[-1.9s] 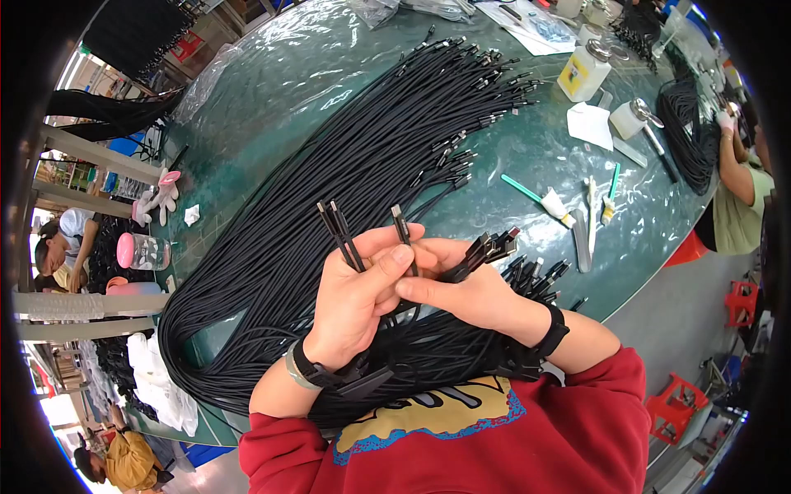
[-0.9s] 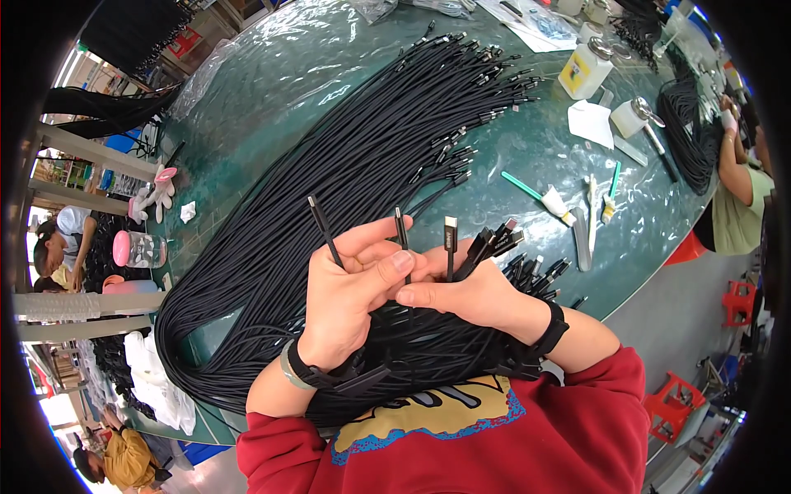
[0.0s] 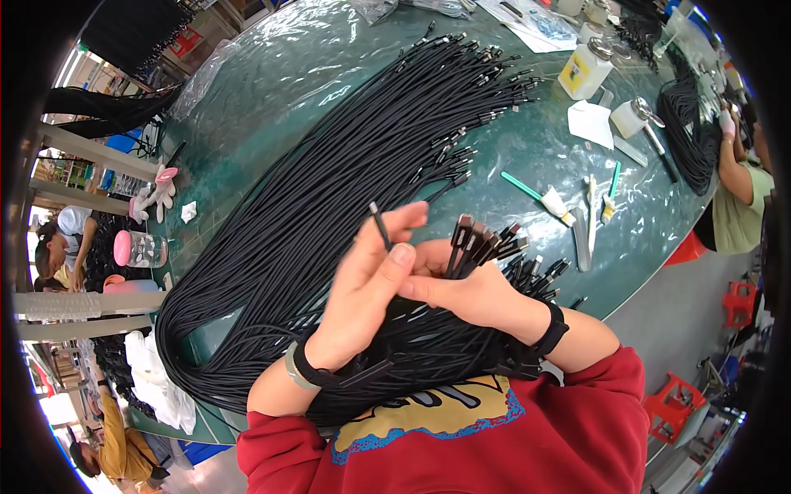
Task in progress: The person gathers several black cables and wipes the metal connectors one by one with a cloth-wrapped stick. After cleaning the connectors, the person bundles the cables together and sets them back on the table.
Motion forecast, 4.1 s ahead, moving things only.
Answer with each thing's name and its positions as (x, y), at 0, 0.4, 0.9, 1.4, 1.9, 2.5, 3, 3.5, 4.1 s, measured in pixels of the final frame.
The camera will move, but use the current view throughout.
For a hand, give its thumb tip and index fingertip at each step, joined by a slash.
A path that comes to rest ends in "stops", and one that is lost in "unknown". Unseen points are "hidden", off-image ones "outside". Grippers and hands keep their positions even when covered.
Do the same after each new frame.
bunch of black cables: (470, 256) (473, 262) (460, 254) (456, 263) (415, 307) (411, 261) (386, 172) (421, 292) (414, 319)
green stick with white cloth: (539, 198) (539, 198) (539, 198) (539, 198) (539, 198) (538, 197) (538, 196) (544, 184) (552, 241)
left hand: (409, 248)/(415, 216) (398, 249)/(394, 213) (398, 253)/(408, 213) (454, 298)/(428, 211) (445, 326)/(457, 324) (452, 262)/(473, 259) (409, 163)/(422, 169) (467, 289)/(480, 278) (459, 312)/(474, 294)
right hand: (401, 284)/(398, 275) (404, 292)/(402, 290) (398, 300)/(416, 288) (396, 290)/(425, 277) (448, 283)/(412, 248) (517, 230)/(514, 202) (579, 229)/(582, 218) (567, 215)/(570, 199) (507, 291)/(508, 270)

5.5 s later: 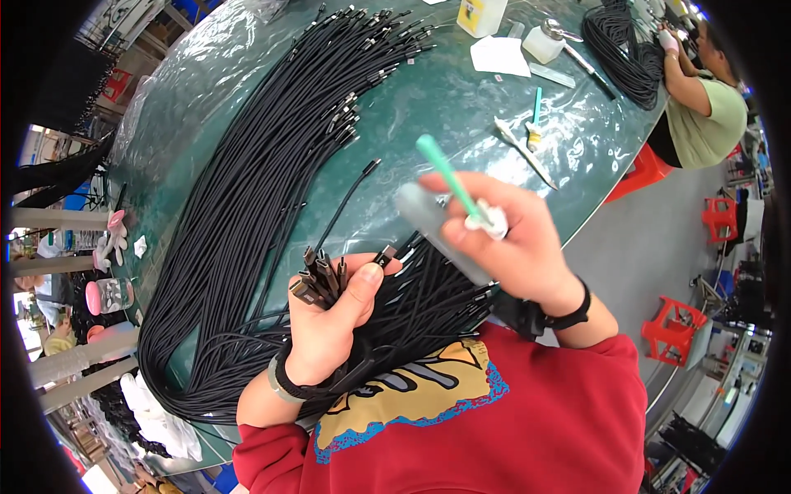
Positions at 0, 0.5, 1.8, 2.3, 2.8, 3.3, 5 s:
bunch of black cables: (326, 284) (344, 300) (330, 298) (325, 298) (329, 288) stops
green stick with white cloth: (460, 191) (376, 172) (472, 145) (464, 171) (502, 136) (520, 92) (406, 186)
green stick with yellow-taped tip: (536, 116) (536, 116) (536, 116) (536, 116) (536, 116) (541, 95) (463, 166)
flat grey file: (441, 233) (376, 212) (472, 166) (479, 192) (488, 192) stops
left hand: (371, 269)/(383, 265) (389, 287)/(404, 281) (377, 279)/(391, 272) (375, 277)/(391, 268) (377, 273)/(391, 270) (379, 274)/(394, 265) (371, 276)/(390, 264)
right hand: (445, 224)/(435, 187) (380, 222)/(363, 185) (473, 171)/(471, 150) (480, 186)/(480, 171) (518, 157)/(524, 151) (528, 124)/(524, 127) (411, 233)/(421, 207)

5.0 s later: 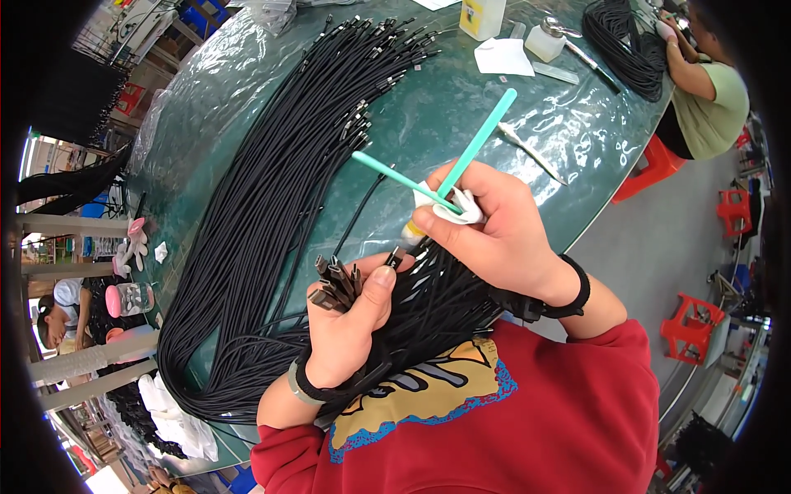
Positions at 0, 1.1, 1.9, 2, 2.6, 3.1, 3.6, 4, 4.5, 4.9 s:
bunch of black cables: (341, 287) (329, 278) (335, 284) (329, 283) (332, 286) (329, 281) (324, 278) (325, 279) (321, 277) (320, 274)
green stick with white cloth: (414, 185) (418, 183) (407, 203) (402, 216) (399, 236) (410, 201) (416, 223) (417, 227) (412, 234) (408, 237)
green stick with yellow-taped tip: (463, 162) (475, 159) (472, 170) (471, 179) (478, 184) (479, 168) (482, 183) (486, 185) (484, 192) (480, 195)
left hand: (383, 271)/(401, 260) (380, 265)/(400, 260) (397, 281)/(384, 257) (396, 281)/(381, 256) (395, 282)/(379, 255) (383, 271)/(384, 258) (382, 268)/(386, 258) (385, 270)/(387, 258) (380, 267)/(388, 257) (375, 264)/(390, 261)
right hand: (418, 227)/(427, 203) (421, 218)/(428, 195) (414, 231)/(426, 207) (415, 234)/(427, 213) (418, 236)/(432, 213) (418, 221)/(432, 198) (418, 238)/(431, 218) (419, 239)/(434, 221) (422, 243)/(430, 219) (424, 244)/(428, 216)

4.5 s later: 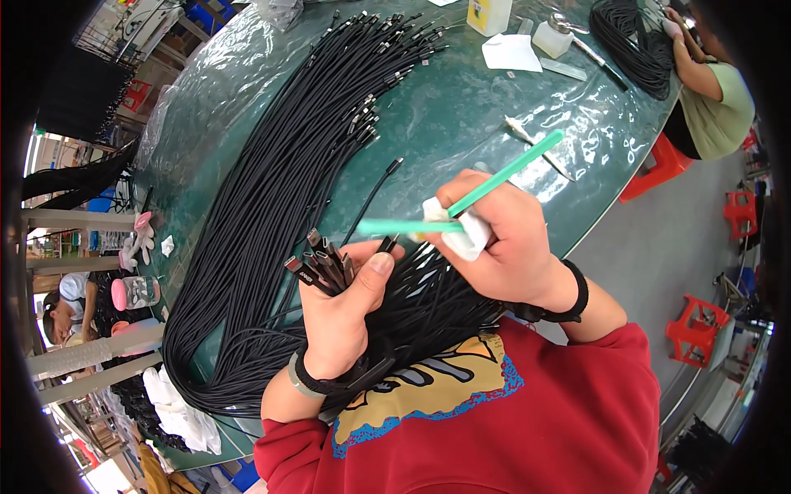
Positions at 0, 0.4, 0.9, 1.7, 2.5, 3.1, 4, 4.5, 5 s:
bunch of black cables: (326, 269) (326, 266) (321, 270) (335, 284) (387, 319) (358, 294) (322, 255) (326, 262) (325, 243)
green stick with white cloth: (418, 226) (414, 229) (412, 233) (427, 205) (401, 206) (425, 228) (428, 183) (406, 189) (445, 163)
green stick with yellow-taped tip: (491, 184) (486, 187) (484, 188) (501, 174) (479, 160) (492, 192) (494, 160) (484, 156) (491, 148)
left hand: (385, 260)/(394, 250) (381, 256)/(396, 254) (378, 261)/(392, 253) (391, 270)/(386, 246) (396, 269)/(397, 248) (393, 265)/(383, 241) (370, 237)/(399, 258) (374, 241)/(400, 264) (361, 239)/(403, 247)
right hand: (428, 235)/(436, 211) (430, 236)/(434, 208) (427, 236)/(436, 216) (431, 217)/(442, 198) (428, 221)/(438, 197) (428, 240)/(439, 217) (432, 212)/(444, 186) (419, 212)/(431, 191) (432, 196)/(439, 178)

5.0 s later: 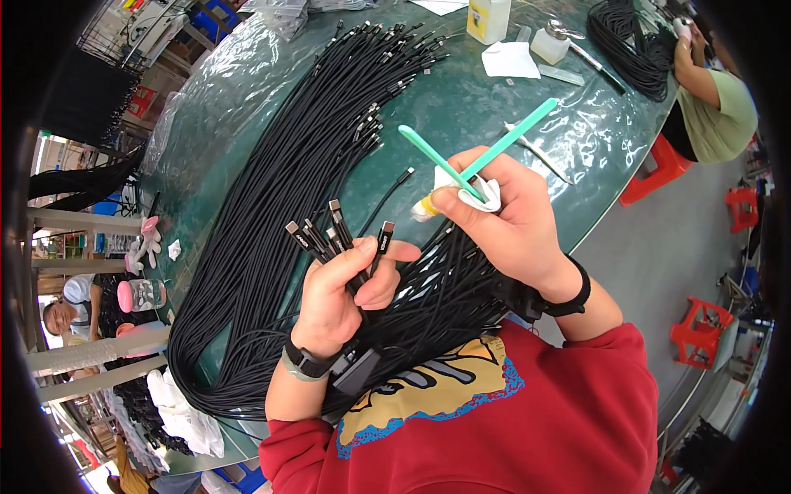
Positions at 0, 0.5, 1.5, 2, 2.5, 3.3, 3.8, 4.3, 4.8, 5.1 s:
bunch of black cables: (334, 245) (335, 257) (344, 253) (328, 245) (326, 233) (330, 234) (335, 229) (342, 229) (369, 257) (360, 263)
green stick with white cloth: (447, 168) (447, 176) (389, 237) (423, 181) (393, 241) (423, 190) (416, 189) (425, 134) (539, 98) (494, 160)
green stick with yellow-taped tip: (491, 153) (493, 162) (456, 188) (483, 156) (458, 191) (483, 163) (475, 157) (482, 118) (528, 107) (528, 107)
left hand: (368, 241)/(408, 249) (384, 249)/(390, 224) (390, 244)/(393, 222) (377, 236)/(393, 235) (366, 239)/(398, 245) (372, 226)/(385, 231) (364, 231)/(383, 251) (374, 233)/(404, 247) (407, 250)/(427, 250) (400, 249)/(422, 243)
right hand: (436, 199)/(442, 182) (439, 204)/(446, 183) (414, 220)/(420, 200) (425, 201)/(435, 175) (406, 220)/(411, 201) (427, 210)/(433, 184) (406, 215)/(409, 197) (441, 163)/(448, 144) (531, 111)/(525, 132) (470, 175)/(463, 201)

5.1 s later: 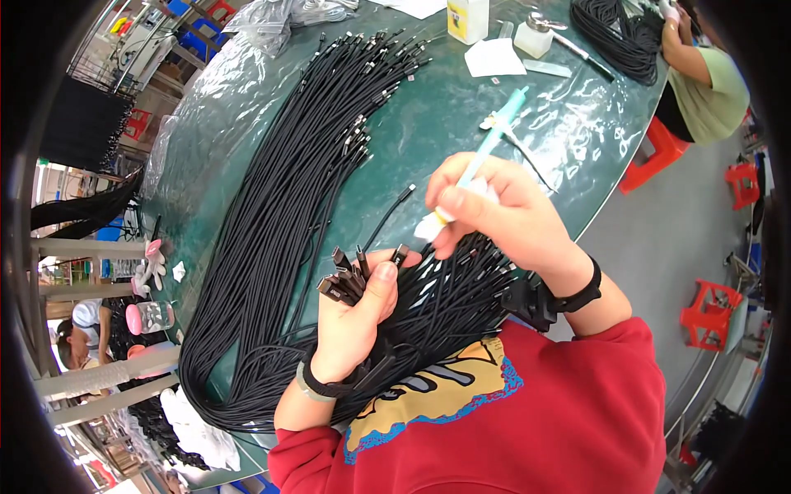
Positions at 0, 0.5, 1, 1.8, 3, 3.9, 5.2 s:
bunch of black cables: (351, 280) (352, 286) (344, 283) (339, 260) (321, 278) (375, 292) (370, 288)
green stick with white cloth: (472, 170) (464, 196) (450, 186) (472, 176) (463, 199) (485, 162) (474, 225)
left hand: (388, 265)/(412, 257) (385, 266)/(399, 254) (381, 264)/(397, 255) (380, 263)/(408, 266) (378, 264)/(373, 251) (405, 270)/(401, 243) (406, 271)/(411, 248)
right hand: (449, 188)/(444, 214) (416, 247)/(419, 230) (407, 237)/(409, 226) (423, 224)/(425, 211) (415, 241)/(419, 231) (441, 202)/(446, 197) (428, 252)/(428, 241)

